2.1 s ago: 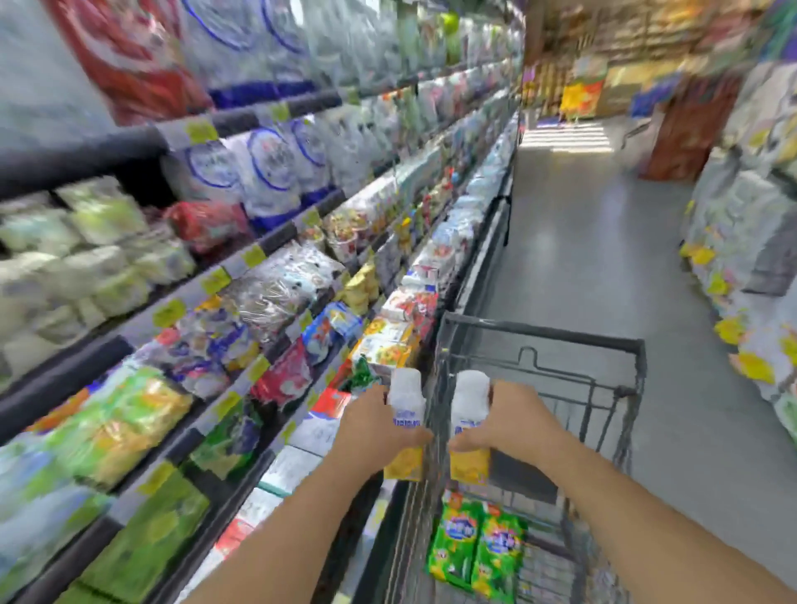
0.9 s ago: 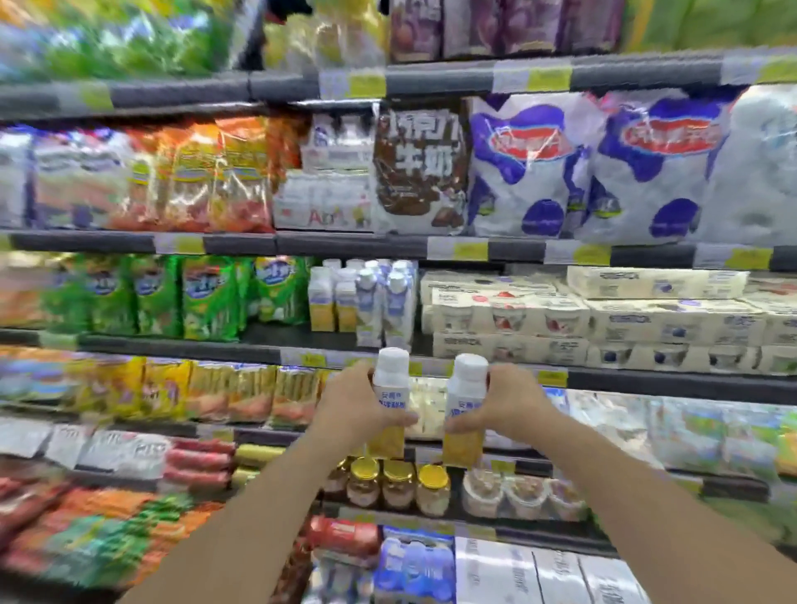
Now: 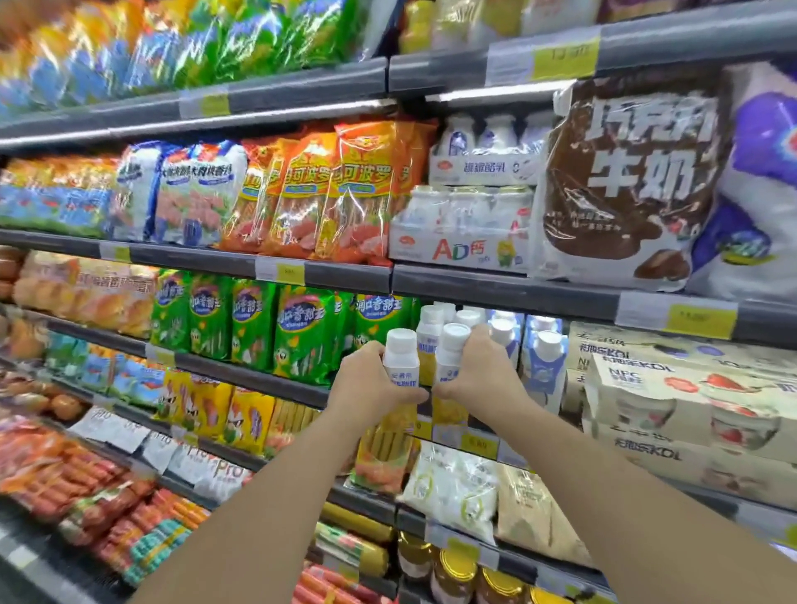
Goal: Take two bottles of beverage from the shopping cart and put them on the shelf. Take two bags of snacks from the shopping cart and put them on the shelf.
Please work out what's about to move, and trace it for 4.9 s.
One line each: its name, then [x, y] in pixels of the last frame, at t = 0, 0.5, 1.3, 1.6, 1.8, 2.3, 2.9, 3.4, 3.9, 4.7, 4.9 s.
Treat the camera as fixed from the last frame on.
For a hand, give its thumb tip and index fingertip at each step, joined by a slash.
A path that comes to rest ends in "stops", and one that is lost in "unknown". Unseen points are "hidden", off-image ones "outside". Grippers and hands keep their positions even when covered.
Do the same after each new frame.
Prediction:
white and yellow yogurt bottle: [400, 380] [412, 362] [422, 361] stops
left hand: [430, 397]/[396, 367] [432, 382]/[408, 346] [427, 386]/[412, 357] [425, 384]/[415, 359] [422, 384]/[416, 363] [410, 394]/[397, 359] [503, 504]/[496, 433] unknown
right hand: [434, 389]/[458, 360] [430, 373]/[450, 342] [439, 355]/[471, 333] [440, 355]/[473, 331] [442, 357]/[473, 332] [431, 359]/[479, 331] [549, 510]/[623, 470] unknown

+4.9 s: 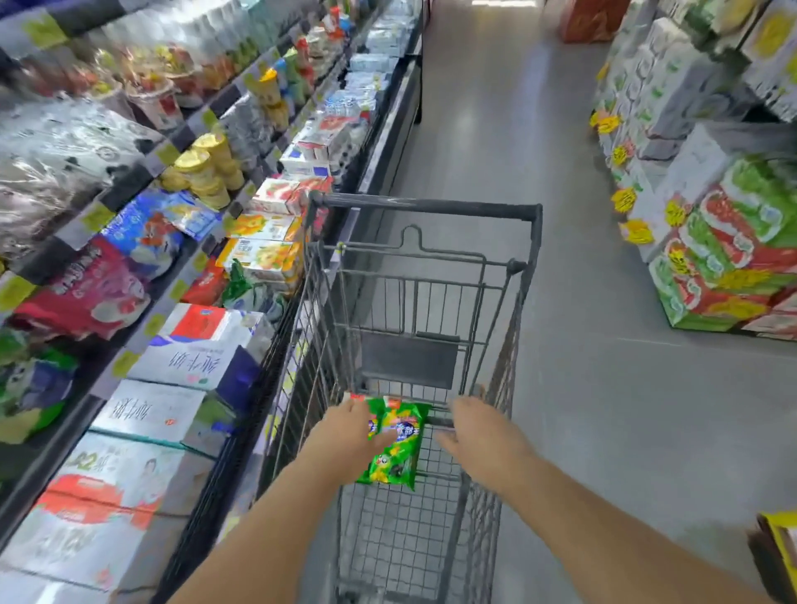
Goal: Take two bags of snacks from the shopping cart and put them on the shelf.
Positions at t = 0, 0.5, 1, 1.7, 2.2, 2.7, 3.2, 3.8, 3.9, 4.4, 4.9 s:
green bag of corn sausages: [371, 432] [371, 432] [362, 437] [369, 449] [360, 431] [279, 356] outside hidden hidden hidden hidden
green bag of corn sausages: [401, 443] [401, 443] [400, 446] [409, 451] [416, 433] [404, 328] outside hidden hidden hidden hidden
left hand: [395, 431]/[364, 411] [375, 436]/[352, 424] [373, 447]/[351, 423] [378, 445]/[358, 436] [373, 426]/[353, 423] [302, 335]/[263, 333] unknown
right hand: [437, 431]/[451, 421] [407, 436]/[420, 430] [394, 450]/[414, 439] [398, 447]/[418, 448] [397, 440]/[414, 425] [387, 358]/[405, 328] outside unknown

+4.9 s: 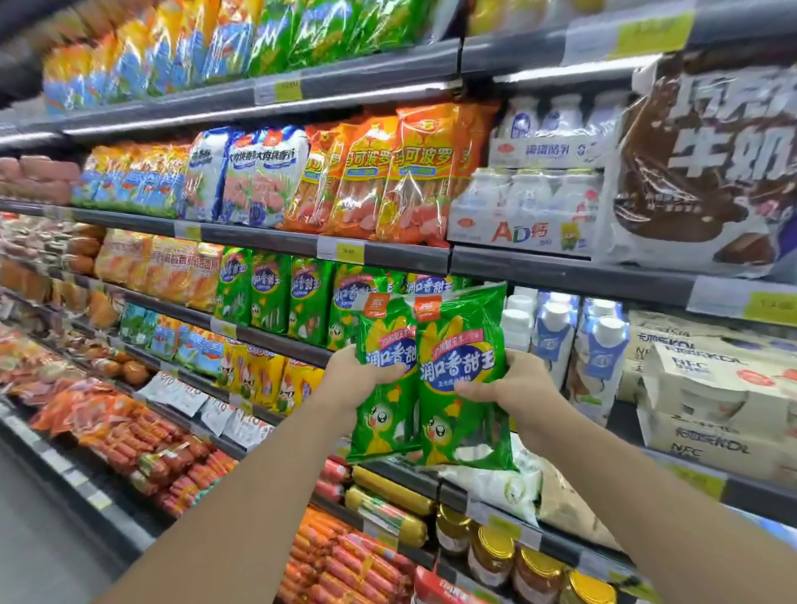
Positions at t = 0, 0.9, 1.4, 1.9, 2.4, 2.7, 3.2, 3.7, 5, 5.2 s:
white and yellow yogurt bottle: [517, 334] [517, 334] [517, 334] [517, 334] [517, 334] [517, 334] [517, 334] [506, 354] [505, 349] [502, 348]
green bag of corn sausages: [387, 377] [421, 318] [419, 314] hidden hidden hidden hidden hidden hidden hidden
green bag of corn sausages: [462, 377] [462, 379] [445, 369] [406, 326] stops
left hand: [426, 356]/[374, 341] [435, 302]/[413, 280] [405, 314]/[412, 277] [391, 347]/[376, 328] [391, 341]/[369, 320] [392, 341]/[366, 328] [387, 352]/[362, 349] [468, 376]/[452, 337] [478, 378]/[460, 350] [479, 379]/[460, 347]
right hand: [452, 394]/[464, 370] [447, 387]/[467, 368] [432, 377]/[451, 359] [390, 322]/[413, 310] [410, 316]/[425, 322] [411, 333]/[424, 335] [411, 350]/[425, 366] [496, 384]/[511, 402] [498, 383]/[520, 408] [497, 383]/[517, 408]

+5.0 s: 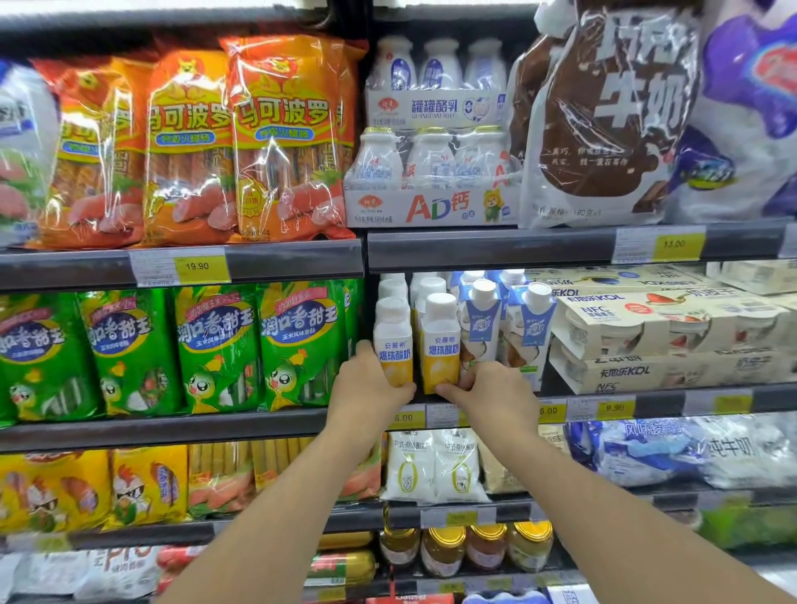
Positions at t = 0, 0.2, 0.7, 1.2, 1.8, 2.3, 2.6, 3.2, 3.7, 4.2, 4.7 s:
white and yellow yogurt bottle: [440, 344] [440, 345] [450, 322] stops
blue and white drink carton: [479, 328] [479, 328] [479, 328] [482, 330] [479, 329] [487, 331] [494, 337] [487, 337] [487, 334] [496, 337] [494, 339]
left hand: [415, 384]/[384, 358] [417, 385]/[381, 354] [447, 404]/[425, 369] [508, 327]/[468, 277] [511, 318]/[467, 292] [516, 310]/[468, 308] [520, 316]/[488, 327] [513, 344]/[469, 330] [511, 341]/[475, 327] [513, 362]/[482, 333] [476, 400]/[433, 369]
right hand: [437, 382]/[466, 401] [437, 383]/[464, 403] [513, 385]/[549, 387] [517, 384]/[537, 393] [518, 378]/[530, 387] [508, 373]/[531, 386] [513, 374]/[536, 387] [513, 373]/[537, 383] [513, 370]/[538, 385] [516, 379]/[537, 380] [532, 377]/[552, 358]

